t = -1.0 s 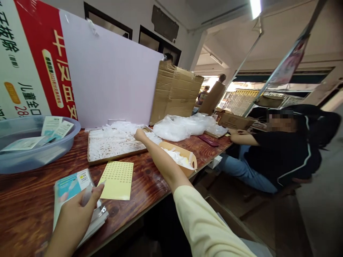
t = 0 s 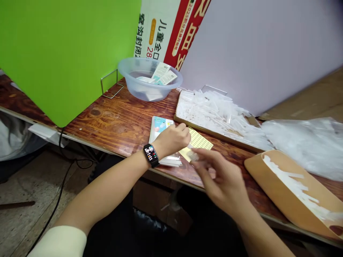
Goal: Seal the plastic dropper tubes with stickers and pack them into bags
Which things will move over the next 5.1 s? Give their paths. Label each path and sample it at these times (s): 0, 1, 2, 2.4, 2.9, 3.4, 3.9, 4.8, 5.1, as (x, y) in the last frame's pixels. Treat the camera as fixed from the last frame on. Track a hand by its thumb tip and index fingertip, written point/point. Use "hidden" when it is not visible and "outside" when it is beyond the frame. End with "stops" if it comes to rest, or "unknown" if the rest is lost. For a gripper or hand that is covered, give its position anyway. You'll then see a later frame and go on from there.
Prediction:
pair of clear plastic dropper tubes: (189, 146) (186, 138) (191, 150) (185, 143) (189, 154) (192, 154) (190, 140) (173, 132) (174, 132)
left hand: (185, 137)/(182, 139) (190, 138)/(176, 147) (192, 141)/(180, 149) (183, 141)/(173, 148) (183, 151)/(178, 151) (182, 152)/(177, 152) (200, 137)/(185, 150) (185, 127)/(177, 119) (185, 129)/(181, 123)
right hand: (189, 166)/(184, 152) (198, 145)/(197, 153) (196, 145)/(195, 164) (227, 140)/(219, 138) (199, 153)/(199, 161) (196, 159)/(196, 154) (202, 146)/(198, 143) (197, 149)/(197, 151) (211, 144)/(211, 148)

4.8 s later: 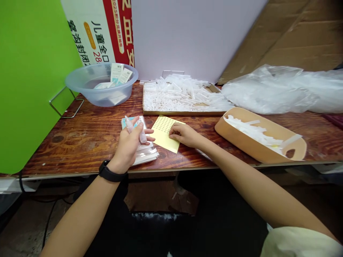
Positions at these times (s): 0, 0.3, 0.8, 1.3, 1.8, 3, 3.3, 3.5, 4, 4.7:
pair of clear plastic dropper tubes: (137, 131) (139, 130) (142, 132) (144, 132) (148, 128) (178, 116) (174, 122) (167, 130) (164, 116) (140, 128)
clear bag with teal and white card: (135, 130) (135, 130) (135, 130) (135, 130) (135, 130) (138, 134) (142, 132) (138, 125) (149, 108) (133, 120)
left hand: (144, 122)/(139, 116) (146, 124)/(144, 118) (148, 127)/(148, 124) (147, 124)/(143, 120) (158, 121)/(161, 121) (145, 156)/(144, 166) (146, 135)/(145, 144) (144, 129)/(145, 131) (175, 147)/(180, 137) (129, 110)/(132, 110)
right hand: (171, 136)/(171, 137) (171, 129)/(173, 132) (155, 138)/(155, 143) (158, 132)/(161, 131) (148, 142)/(147, 140) (184, 116)/(183, 112) (180, 124)/(177, 120) (169, 131)/(168, 127) (170, 120)/(171, 117) (154, 145)/(157, 132)

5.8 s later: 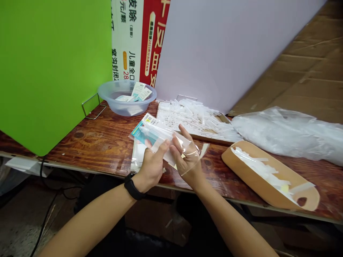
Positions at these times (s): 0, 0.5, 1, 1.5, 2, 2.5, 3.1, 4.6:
pair of clear plastic dropper tubes: (156, 136) (159, 134) (161, 193) (167, 173) hidden hidden hidden hidden
clear bag with teal and white card: (162, 140) (163, 139) (169, 191) (168, 166) (186, 139) (179, 136) (192, 142) (188, 167)
white adhesive backing strip: (204, 151) (197, 159) (196, 176) (176, 133) (180, 143) hidden hidden (185, 180)
left hand: (169, 138)/(167, 133) (154, 130)/(157, 130) (179, 158)/(178, 165) (163, 139)/(160, 140) (170, 148)/(168, 148) (162, 137)/(160, 139) (173, 155)/(180, 157) (182, 170)/(187, 149)
right hand: (171, 149)/(168, 137) (175, 148)/(174, 161) (177, 174)/(188, 181) (187, 148)/(182, 149) (201, 156)/(210, 149) (183, 151)/(184, 161) (179, 158)/(178, 157) (186, 153)/(189, 160)

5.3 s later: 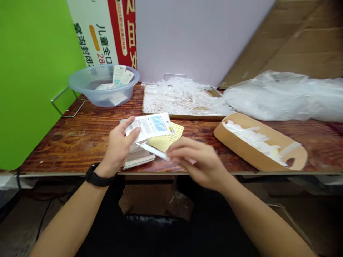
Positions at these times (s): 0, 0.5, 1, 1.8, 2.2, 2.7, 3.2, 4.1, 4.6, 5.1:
clear bag with teal and white card: (151, 126) (154, 125) (157, 126) (153, 127) (167, 130) (173, 132) (140, 112) (100, 87) stops
white adhesive backing strip: (154, 151) hidden hidden (307, 165) stops
pair of clear plastic dropper tubes: hidden hidden hidden hidden hidden hidden hidden hidden (144, 82) (127, 124)
left hand: (143, 129)/(135, 118) (152, 135)/(138, 118) (153, 136)/(141, 118) (161, 135)/(144, 120) (163, 139)/(148, 124) (165, 154)/(155, 134) (141, 133)/(136, 123) (148, 151)/(148, 139) (142, 141)/(140, 128) (138, 131)/(134, 120)
right hand: (175, 151)/(173, 157) (250, 125)/(246, 125) unknown

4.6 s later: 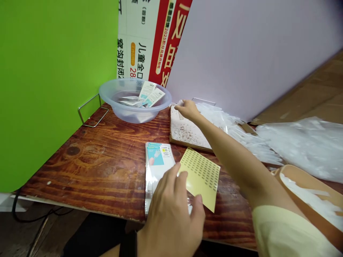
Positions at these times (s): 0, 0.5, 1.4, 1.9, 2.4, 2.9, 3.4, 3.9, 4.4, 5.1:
pair of clear plastic dropper tubes: (179, 104) (179, 167) (176, 173) (178, 169) (191, 185) (203, 208) (198, 198) (204, 210) (209, 232) (196, 206)
left hand: (192, 193)/(187, 171) (194, 183)/(185, 160) (181, 179)/(181, 173) (186, 173)/(185, 168) (194, 187)/(194, 180) (209, 211)/(207, 204) (212, 204)/(201, 198) (210, 209)/(205, 212) (201, 219)/(205, 233) (201, 200)/(191, 204)
right hand: (176, 108)/(176, 109) (165, 170)/(160, 170) (180, 130)/(178, 132) (203, 164)/(189, 157) (217, 191)/(211, 190) (229, 218)/(231, 222) (240, 212)/(226, 199) (233, 221)/(238, 219) outside/(228, 249) (239, 131)/(244, 130)

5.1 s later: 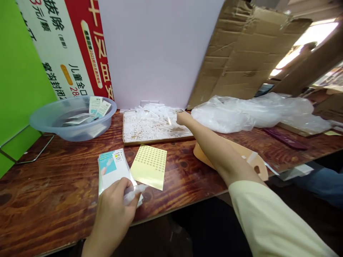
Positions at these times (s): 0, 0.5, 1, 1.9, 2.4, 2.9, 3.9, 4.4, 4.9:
pair of clear plastic dropper tubes: (135, 193) (133, 195) (132, 192) (117, 186) (126, 192) (120, 195) (123, 193) (121, 183) (138, 193)
left hand: (138, 186)/(131, 194) (132, 186)/(130, 198) (134, 184)/(129, 198) (126, 178)/(123, 191) unknown

